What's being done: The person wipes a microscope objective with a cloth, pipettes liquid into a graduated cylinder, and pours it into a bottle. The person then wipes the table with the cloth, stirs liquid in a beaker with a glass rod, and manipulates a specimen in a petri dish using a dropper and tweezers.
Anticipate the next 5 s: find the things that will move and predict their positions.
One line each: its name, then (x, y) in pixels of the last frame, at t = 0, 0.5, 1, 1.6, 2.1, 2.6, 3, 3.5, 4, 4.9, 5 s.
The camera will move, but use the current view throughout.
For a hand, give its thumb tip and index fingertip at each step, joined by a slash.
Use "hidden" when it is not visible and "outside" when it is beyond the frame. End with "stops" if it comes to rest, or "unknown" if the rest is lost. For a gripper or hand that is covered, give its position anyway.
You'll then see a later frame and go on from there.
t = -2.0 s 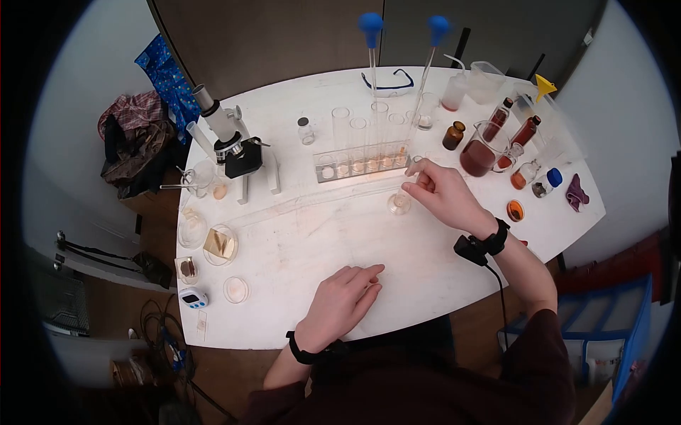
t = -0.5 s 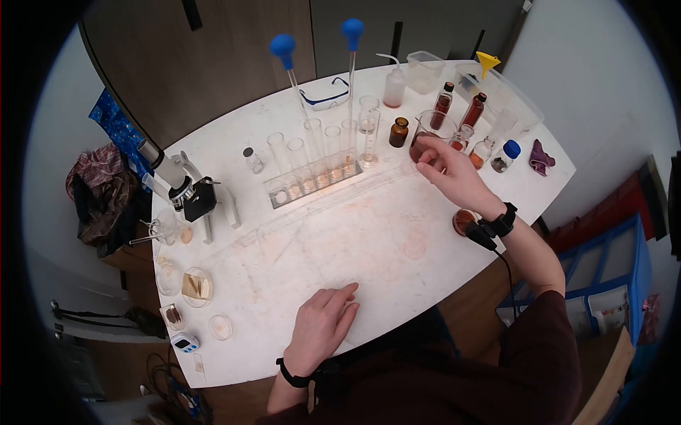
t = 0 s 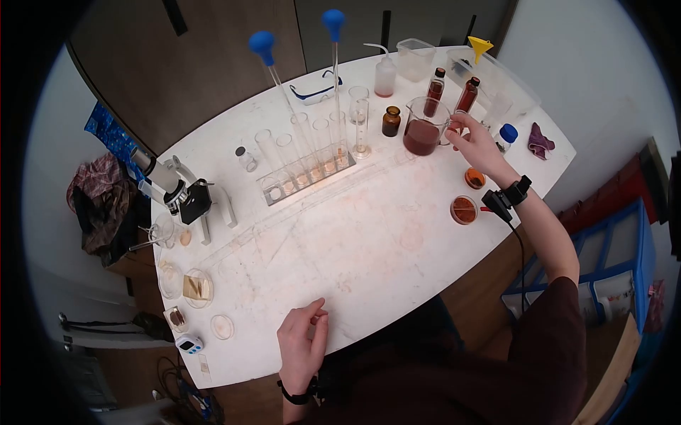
glass beaker with handle holding red liquid: (425, 126) (424, 127) (427, 128) (425, 143) (384, 247) (373, 308) (369, 325) (370, 332) stops
right hand: (448, 133)/(454, 119) (448, 130)/(453, 120) (449, 133)/(446, 142) (448, 149)/(456, 163) (426, 242)/(436, 248) (422, 293)/(438, 281) (430, 328)/(438, 299) (458, 341)/(453, 302) (460, 346)/(454, 302) stops

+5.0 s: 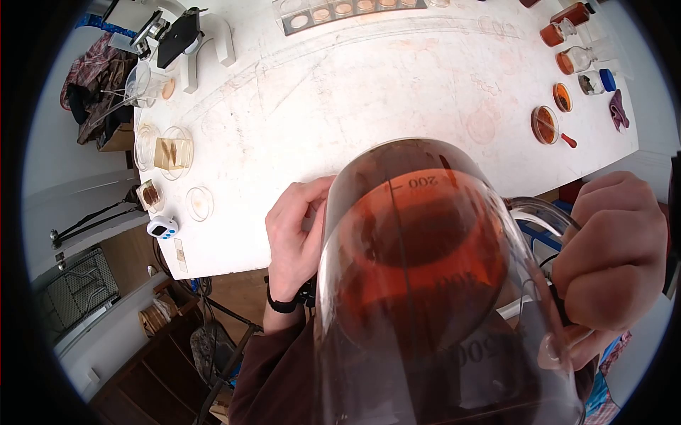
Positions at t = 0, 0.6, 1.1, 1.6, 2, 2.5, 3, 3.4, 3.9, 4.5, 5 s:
glass beaker with handle holding red liquid: (431, 289) (434, 280) (448, 236) (525, 67) (536, 15) stops
flat bottle of red liquid with black cap: (529, 2) (529, 2) (529, 2) (529, 2) (529, 2) (529, 2) (529, 2) (529, 2) outside (481, 20) outside
right hand: (545, 358)/(580, 298) (531, 346)/(571, 285) (543, 266)/(565, 230) (580, 93)/(580, 119) (572, 38)/(567, 48) (571, 41)/(564, 51) (598, 50)/(587, 45) outside outside unknown

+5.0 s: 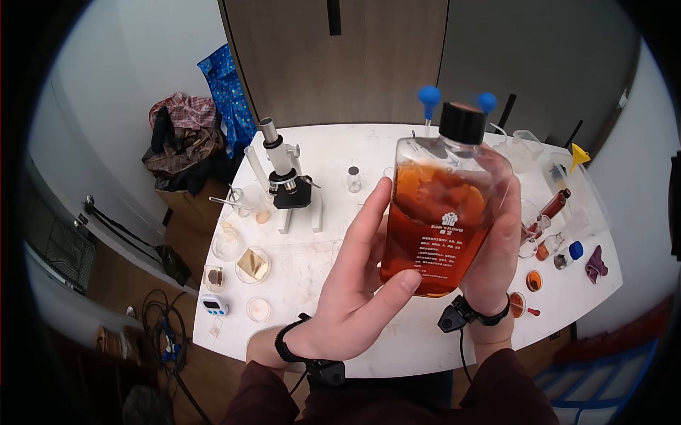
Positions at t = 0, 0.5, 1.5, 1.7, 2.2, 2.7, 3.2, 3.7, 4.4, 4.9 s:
flat bottle of red liquid with black cap: (438, 210) (428, 218) (416, 226) (413, 226) (411, 228) (409, 229) (408, 229) (406, 230) (402, 230) (396, 230)
right hand: (526, 223)/(467, 149) (470, 206)/(417, 185) (472, 215)/(409, 197) (472, 217)/(408, 198) (471, 221)/(408, 197) unknown

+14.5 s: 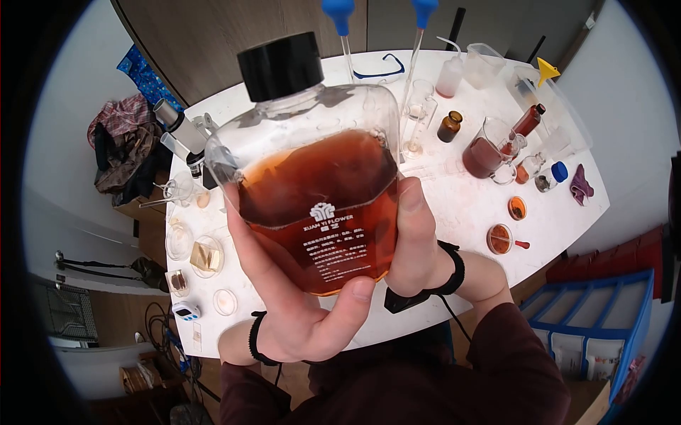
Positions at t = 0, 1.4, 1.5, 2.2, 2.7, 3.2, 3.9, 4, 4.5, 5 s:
left hand: (358, 294)/(218, 184) (359, 284)/(224, 189) (360, 285)/(225, 188) (362, 286)/(221, 188) (369, 286)/(225, 189) (375, 289)/(224, 188) unknown

